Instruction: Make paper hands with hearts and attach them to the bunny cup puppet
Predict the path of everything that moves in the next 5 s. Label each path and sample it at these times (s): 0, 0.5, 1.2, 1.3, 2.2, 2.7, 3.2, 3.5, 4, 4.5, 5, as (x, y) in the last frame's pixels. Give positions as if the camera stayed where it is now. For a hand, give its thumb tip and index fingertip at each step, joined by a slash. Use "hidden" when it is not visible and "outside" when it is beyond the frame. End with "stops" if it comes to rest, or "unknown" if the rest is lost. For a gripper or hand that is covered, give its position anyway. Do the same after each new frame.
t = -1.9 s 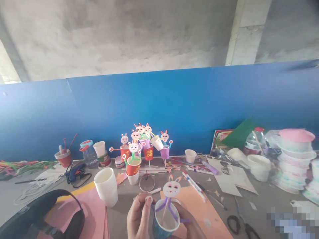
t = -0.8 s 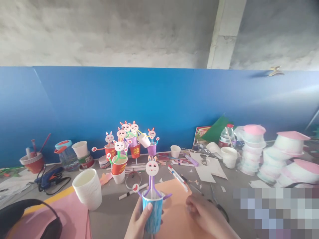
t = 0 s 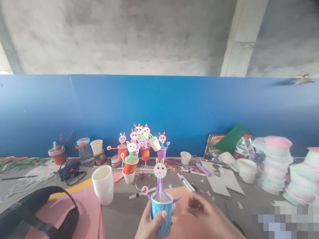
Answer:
blue bunny cup puppet: (162, 210) (158, 203) (156, 197) (157, 197) (158, 192) (158, 194) (158, 194) stops
round paper hand with red heart: hidden (175, 189) (163, 213) (163, 213) (166, 201) stops
left hand: (163, 210)/(164, 200) (158, 201)/(160, 196) (152, 195)/(148, 191) (153, 195)/(148, 193) (159, 202)/(164, 203) (160, 201)/(163, 211) (161, 201)/(164, 210) (161, 203)/(164, 211) (159, 203)/(164, 211) stops
right hand: (187, 209)/(191, 211) (178, 187)/(178, 190) (165, 210)/(163, 213) (166, 209)/(163, 212) (171, 201)/(169, 206) (170, 205)/(167, 207) (169, 205)/(164, 206) (171, 205)/(165, 206) (171, 204)/(166, 208) stops

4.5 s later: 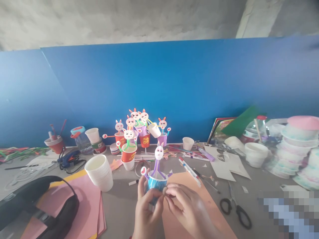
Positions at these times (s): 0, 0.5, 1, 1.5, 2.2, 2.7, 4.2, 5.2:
right hand: (171, 195)/(166, 198) (172, 196)/(167, 199) (174, 196)/(168, 200) (174, 197)/(168, 202) (172, 197)/(171, 205) (167, 199)/(167, 202) (170, 197)/(169, 203) (173, 201)/(172, 204)

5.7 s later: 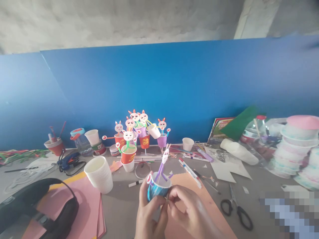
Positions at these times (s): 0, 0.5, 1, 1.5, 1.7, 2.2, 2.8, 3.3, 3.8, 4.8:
round paper hand with red heart: (167, 198) (167, 198) (167, 196) (167, 197) (162, 194) (160, 192) (164, 195) (170, 195) (166, 197) (183, 178)
left hand: (160, 203)/(167, 208) (160, 202)/(165, 207) (160, 202)/(167, 205) (158, 201)/(164, 208) (156, 194)/(159, 204) (156, 191)/(155, 200) (159, 193)/(158, 203) (161, 193)/(161, 201) (163, 195)/(162, 203) (163, 196)/(162, 203)
right hand: (173, 203)/(172, 206) (173, 202)/(174, 207) (172, 202)/(173, 209) (173, 203)/(178, 209) (175, 197)/(181, 203) (175, 199)/(174, 203) (175, 198)/(169, 203) (170, 191)/(177, 200) (168, 193)/(171, 201) (183, 174)/(186, 183)

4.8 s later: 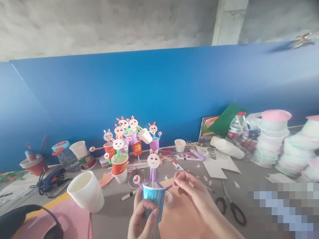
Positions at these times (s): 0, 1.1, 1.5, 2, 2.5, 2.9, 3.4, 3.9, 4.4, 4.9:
right hand: (175, 178)/(180, 187) (173, 180)/(176, 188) (173, 180)/(175, 187) (172, 181)/(175, 187) (172, 181)/(175, 186) (172, 182)/(175, 183) (170, 183)/(173, 187) (172, 182)/(172, 186) (171, 181)/(171, 193) (171, 182)/(173, 193)

